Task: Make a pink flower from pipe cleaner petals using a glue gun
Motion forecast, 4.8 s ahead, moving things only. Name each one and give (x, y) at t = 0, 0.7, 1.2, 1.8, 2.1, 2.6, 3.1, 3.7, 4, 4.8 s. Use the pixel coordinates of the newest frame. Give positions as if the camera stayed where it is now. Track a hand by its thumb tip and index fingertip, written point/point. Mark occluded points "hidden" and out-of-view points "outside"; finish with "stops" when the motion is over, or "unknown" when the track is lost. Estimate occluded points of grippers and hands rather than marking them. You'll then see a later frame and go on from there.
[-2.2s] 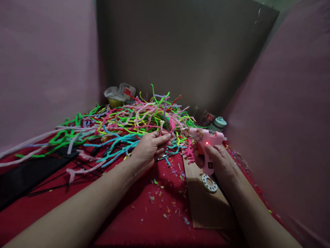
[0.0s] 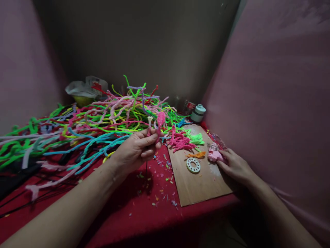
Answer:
pink pipe cleaner flower on wire stem: (156, 127) (162, 132) (165, 131) (164, 133) (164, 133) (165, 135) (166, 135) (156, 121) (156, 122) (151, 122)
left hand: (160, 137)/(158, 137) (165, 141)/(165, 149) (162, 135)/(160, 140) (163, 138)/(160, 138) (163, 139)/(161, 140) (165, 141)/(160, 143) (167, 143)/(163, 146) (158, 131)/(156, 134) (156, 131)/(154, 132) (153, 130)/(152, 131)
right hand: (219, 160)/(217, 153) (165, 139)/(166, 141) (167, 137)/(169, 137) (165, 138)/(165, 139) (164, 140)/(165, 139) (164, 141)/(165, 141) (165, 144)/(167, 140) (196, 128)/(191, 126) (194, 138)/(191, 140) (182, 127)/(186, 131)

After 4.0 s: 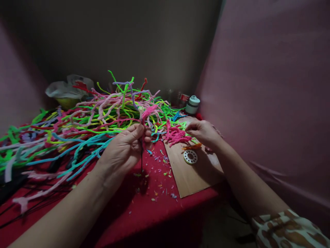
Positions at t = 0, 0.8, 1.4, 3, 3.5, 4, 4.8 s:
pink hot glue gun: (209, 149) (209, 149) (209, 149) (211, 144) (224, 136) (213, 135) (181, 131)
pink pipe cleaner flower on wire stem: (144, 117) (140, 118) (150, 124) (154, 125) (153, 124) (136, 112) (136, 114)
pink pipe cleaner petal: hidden (176, 113) (167, 122) (164, 126) (162, 125) (145, 114) (145, 114)
left hand: (146, 127)/(144, 128) (143, 127)/(142, 128) (152, 132)/(150, 132) (156, 136)/(151, 136) (154, 134)/(149, 135) (136, 123)/(134, 126) (136, 123)/(134, 127)
right hand: (188, 131)/(185, 133) (175, 120)/(180, 124) (158, 131)/(156, 130) (216, 146)/(212, 140) (222, 142)/(218, 134) unknown

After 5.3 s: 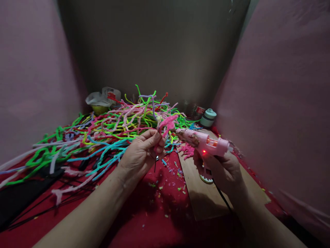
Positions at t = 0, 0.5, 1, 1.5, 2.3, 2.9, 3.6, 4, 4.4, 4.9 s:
pink hot glue gun: (206, 145) (206, 146) (207, 145) (223, 152) (239, 168) stops
pink pipe cleaner flower on wire stem: (161, 127) (162, 127) (162, 127) (162, 126) (167, 130) (171, 132) (174, 132) (175, 134) (174, 137) (174, 137)
pink pipe cleaner petal: (169, 127) (170, 128) (170, 127) (171, 126) (177, 130) (183, 131) (186, 132) (185, 134) stops
left hand: (160, 134)/(158, 139) (160, 135)/(158, 138) (162, 135)/(158, 138) (162, 133)/(159, 137) (168, 139)/(165, 140) (171, 141)/(168, 142) (172, 143)/(169, 143) (173, 146)/(168, 145) (175, 150)/(167, 150) (176, 153)/(166, 150)
right hand: (201, 152)/(190, 140) (201, 154)/(190, 141) (203, 152)/(191, 139) (219, 165)/(217, 147) (199, 155)/(192, 149) (179, 140)/(181, 144) (173, 146)/(174, 148) (173, 148)/(174, 148) (175, 150)/(177, 149) (176, 152)/(175, 147)

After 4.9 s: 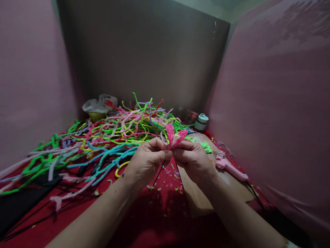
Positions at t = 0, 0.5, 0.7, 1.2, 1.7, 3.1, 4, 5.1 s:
pink pipe cleaner flower on wire stem: (171, 141) (175, 145) (176, 145) (157, 129) (159, 132) (171, 142) (172, 144) (170, 141)
pink pipe cleaner petal: (180, 138) (184, 140) (185, 138) (161, 124) (164, 126) (176, 139) (178, 139) (174, 135)
left hand: (172, 154)/(164, 152) (179, 160)/(176, 158) (177, 158)/(172, 160) (161, 141)/(155, 141) (164, 143)/(158, 142) (175, 153)/(171, 151) (178, 155)/(172, 153) (178, 153)/(169, 154)
right hand: (173, 153)/(171, 149) (176, 158)/(174, 157) (179, 155)/(175, 151) (200, 146)/(196, 148) unknown

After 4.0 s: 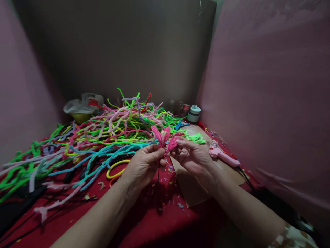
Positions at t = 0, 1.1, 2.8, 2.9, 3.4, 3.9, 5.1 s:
pink hot glue gun: (221, 154) (216, 151) (190, 152) (190, 152) (190, 153) (207, 149) (221, 158)
pink pipe cleaner flower on wire stem: (161, 140) (158, 137) (149, 135) (150, 135) (150, 135) (150, 135) (158, 138)
pink pipe cleaner petal: (173, 143) (171, 139) (161, 133) (161, 133) (161, 133) (161, 133) (169, 138)
left hand: (167, 151)/(162, 149) (167, 148)/(159, 150) (158, 142)/(151, 144) (158, 142)/(151, 144) (157, 142)/(152, 144) (157, 142)/(153, 144) (164, 148)/(161, 148)
right hand: (177, 142)/(179, 140) (220, 156)/(218, 152) (187, 161)/(179, 146) (187, 161)/(177, 144) (187, 163)/(178, 145) (206, 160)/(201, 146) (165, 150)/(165, 150)

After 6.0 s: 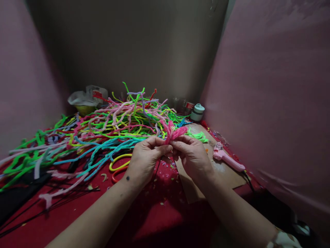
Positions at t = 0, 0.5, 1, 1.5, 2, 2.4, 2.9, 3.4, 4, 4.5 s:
pink pipe cleaner flower on wire stem: (170, 136) (171, 136) (171, 137) (172, 138) (171, 137) (155, 123) (156, 126) stops
pink pipe cleaner petal: (179, 132) (181, 134) (180, 135) (182, 135) (182, 134) (164, 117) (165, 120) stops
pink pipe cleaner petal: hidden hidden hidden hidden hidden hidden hidden (186, 133) (190, 129) (194, 128)
left hand: (174, 147)/(168, 147) (176, 148)/(171, 149) (176, 150)/(170, 151) (177, 153)/(175, 153) (177, 153)/(175, 151) (164, 137)/(157, 137) (164, 138)/(160, 139) stops
right hand: (172, 142)/(173, 143) (172, 143)/(175, 144) (171, 145)/(172, 146) (171, 147)/(173, 151) (171, 149)/(171, 149) (193, 129)/(190, 127) (191, 144)/(195, 148) (190, 140)/(187, 140) (191, 136)/(190, 134) (192, 135)/(193, 133)

